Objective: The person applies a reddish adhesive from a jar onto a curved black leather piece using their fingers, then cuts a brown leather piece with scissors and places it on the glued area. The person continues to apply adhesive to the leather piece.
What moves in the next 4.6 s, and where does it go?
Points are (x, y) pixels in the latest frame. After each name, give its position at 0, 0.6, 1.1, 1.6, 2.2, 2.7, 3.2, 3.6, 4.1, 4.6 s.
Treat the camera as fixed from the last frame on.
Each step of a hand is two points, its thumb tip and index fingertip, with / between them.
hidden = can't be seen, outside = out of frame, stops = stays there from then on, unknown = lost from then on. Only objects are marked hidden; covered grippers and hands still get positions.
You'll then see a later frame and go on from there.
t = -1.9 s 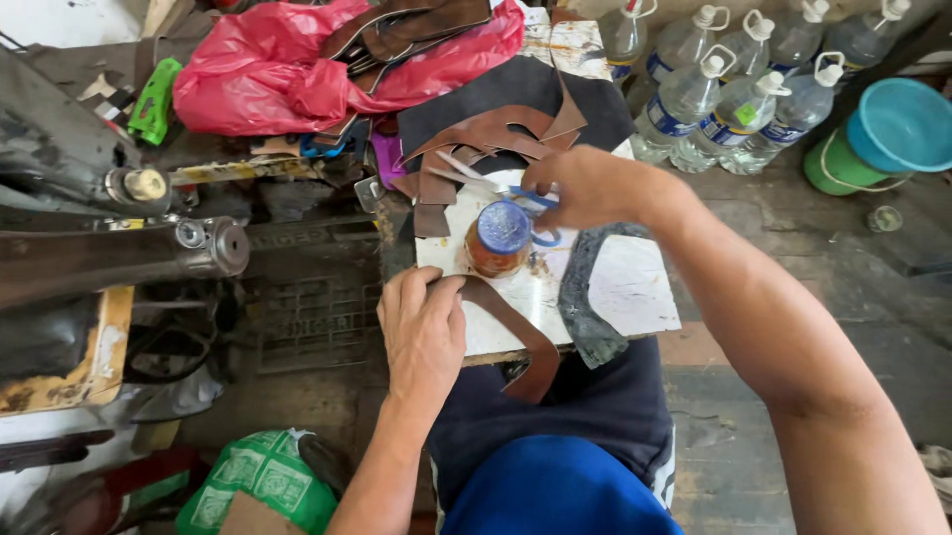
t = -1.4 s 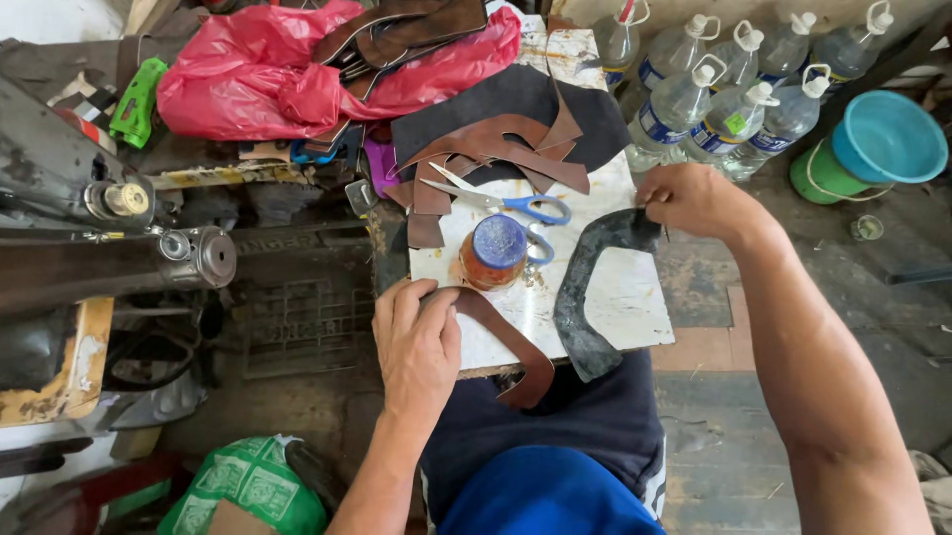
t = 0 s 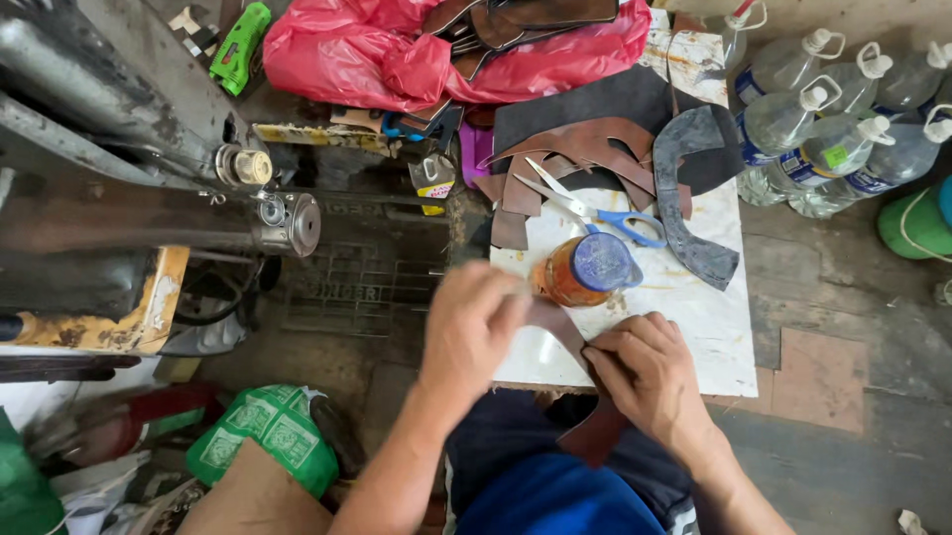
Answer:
curved brown leather piece: (576, 342) (581, 327) (580, 326) (602, 329) (648, 123) (568, 140) stops
curved leather piece with black underside: (550, 146) (568, 146) (508, 155) (451, 202) (554, 295) (604, 339) (640, 323) (622, 315) stops
round blue jar lid: (601, 262) (601, 262) (601, 262) (601, 262) (601, 262) (601, 262) (592, 245) (584, 246) (638, 221) (622, 233)
left hand: (522, 294)/(519, 281) (519, 217)/(516, 189) (543, 125)/(551, 114) (499, 85)/(528, 73) (630, 393)/(618, 383) (754, 393)/(752, 386) (609, 383)/(619, 362) (605, 310)/(564, 230) (587, 318)/(565, 239) (553, 329)/(526, 292)
right hand: (585, 351)/(594, 345) (592, 345)/(601, 336) (602, 347)/(605, 341) (633, 359)/(628, 350) (674, 136)/(662, 131) (590, 260)/(606, 218) (569, 275)/(616, 234) (558, 269)/(611, 246) (624, 269)/(622, 200) (625, 260)/(598, 241)

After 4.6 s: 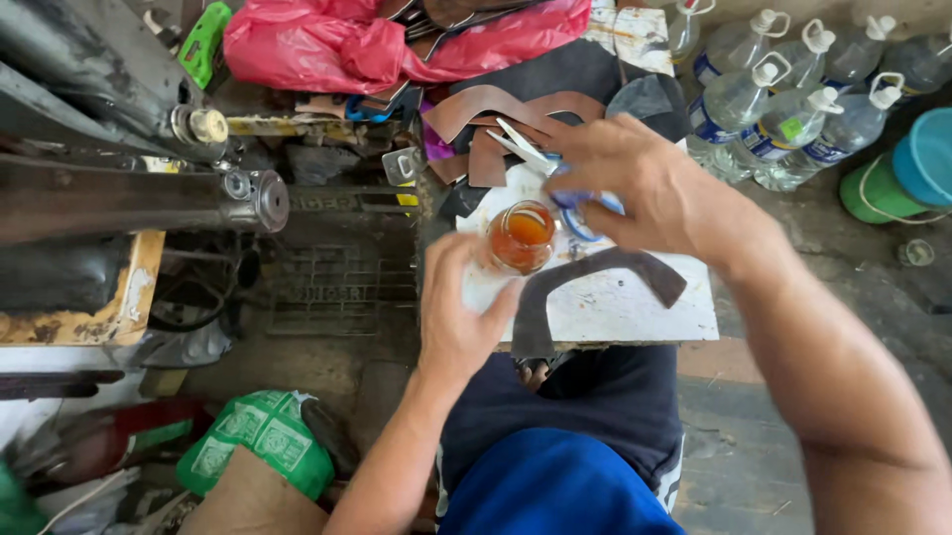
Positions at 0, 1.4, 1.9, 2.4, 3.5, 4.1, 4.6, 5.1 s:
curved leather piece with black underside: (577, 267) (599, 260) (607, 258) (605, 256) (590, 272) (593, 265) (593, 270) (605, 259)
left hand: (513, 281)/(483, 247) (600, 347)/(588, 301) (627, 347)/(612, 287) (624, 349)/(610, 288) (609, 344)/(598, 298) (607, 342)/(604, 293) (614, 344)/(603, 289) (621, 345)/(607, 288)
right hand: (571, 207)/(545, 190) (730, 295)/(722, 263) (661, 309)/(675, 266) (640, 301)/(671, 261) (576, 272)/(539, 224) (566, 230)/(526, 215) (596, 245)/(569, 252) (691, 293)/(684, 263)

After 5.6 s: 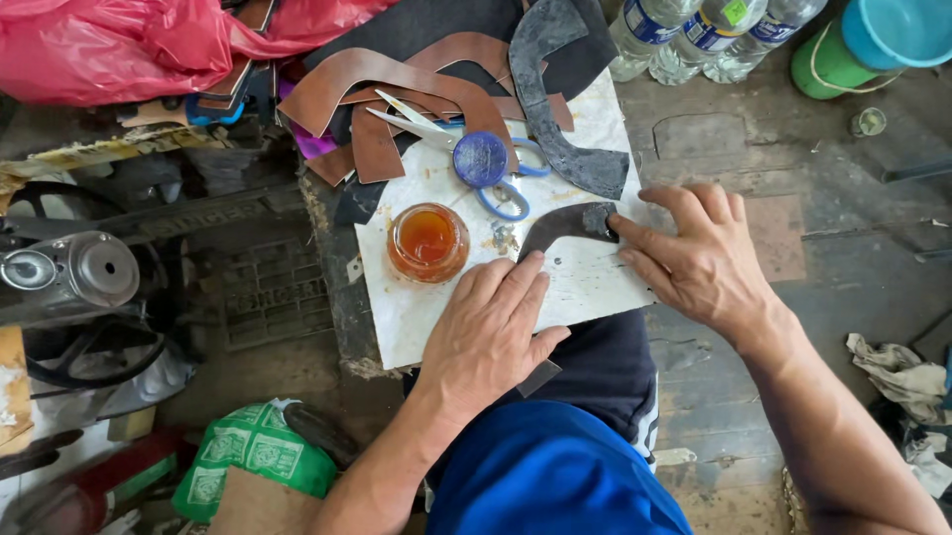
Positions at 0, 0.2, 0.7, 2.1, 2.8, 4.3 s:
curved leather piece with black underside: (535, 238) (535, 238) (533, 238) (536, 383) (540, 246) (540, 247)
left hand: (571, 327)/(541, 274) (571, 327)/(541, 275) (570, 326)/(541, 274) (558, 326)/(533, 269) (553, 322)/(540, 277) (554, 313)/(542, 273)
right hand: (624, 251)/(613, 224) (628, 269)/(619, 245) (607, 277)/(602, 244) (483, 234)/(454, 230) (629, 248)/(617, 207) (557, 269)/(563, 227)

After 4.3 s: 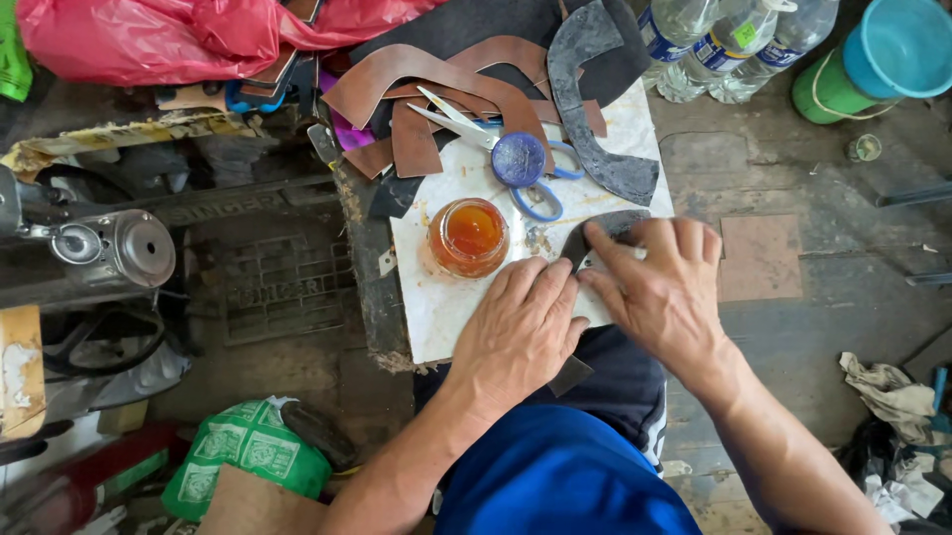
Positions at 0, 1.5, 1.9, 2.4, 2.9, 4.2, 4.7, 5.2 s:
curved leather piece with black underside: (574, 248) (578, 247) (579, 245) (577, 248) (562, 376) (564, 248) stops
left hand: (586, 314)/(574, 274) (587, 313)/(577, 273) (588, 313)/(575, 273) (569, 304)/(574, 273) (576, 301)/(565, 293) (550, 370)/(540, 317) (550, 366)/(539, 315) (552, 360)/(540, 312)
right hand: (588, 271)/(594, 230) (624, 273)/(622, 239) (618, 263)/(620, 228) (596, 264)/(588, 232) (557, 254)/(520, 234) (642, 256)/(645, 212) (600, 268)/(617, 220) (605, 254)/(617, 213)

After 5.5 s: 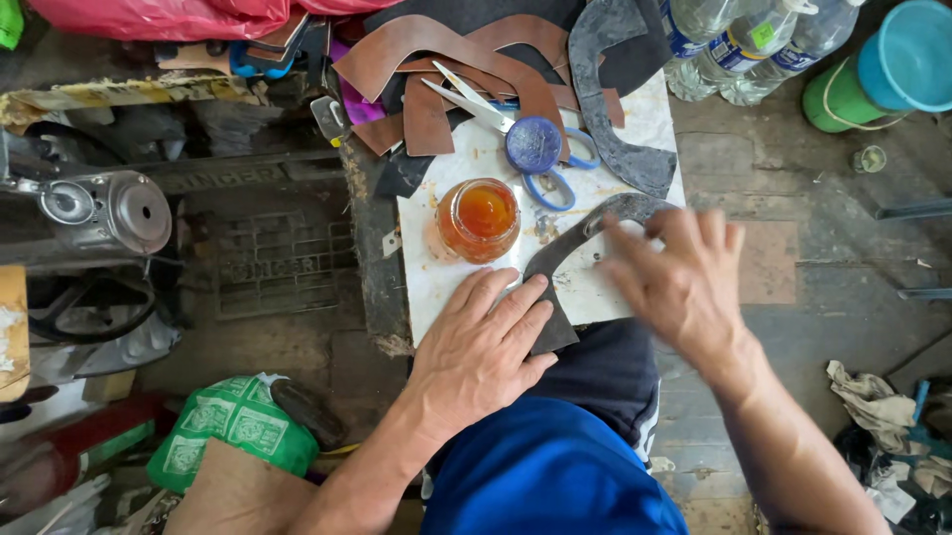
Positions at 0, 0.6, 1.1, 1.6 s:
right hand: (604, 265)/(606, 219) (596, 260)/(598, 215) (574, 283)/(583, 233) (585, 273)/(581, 233)

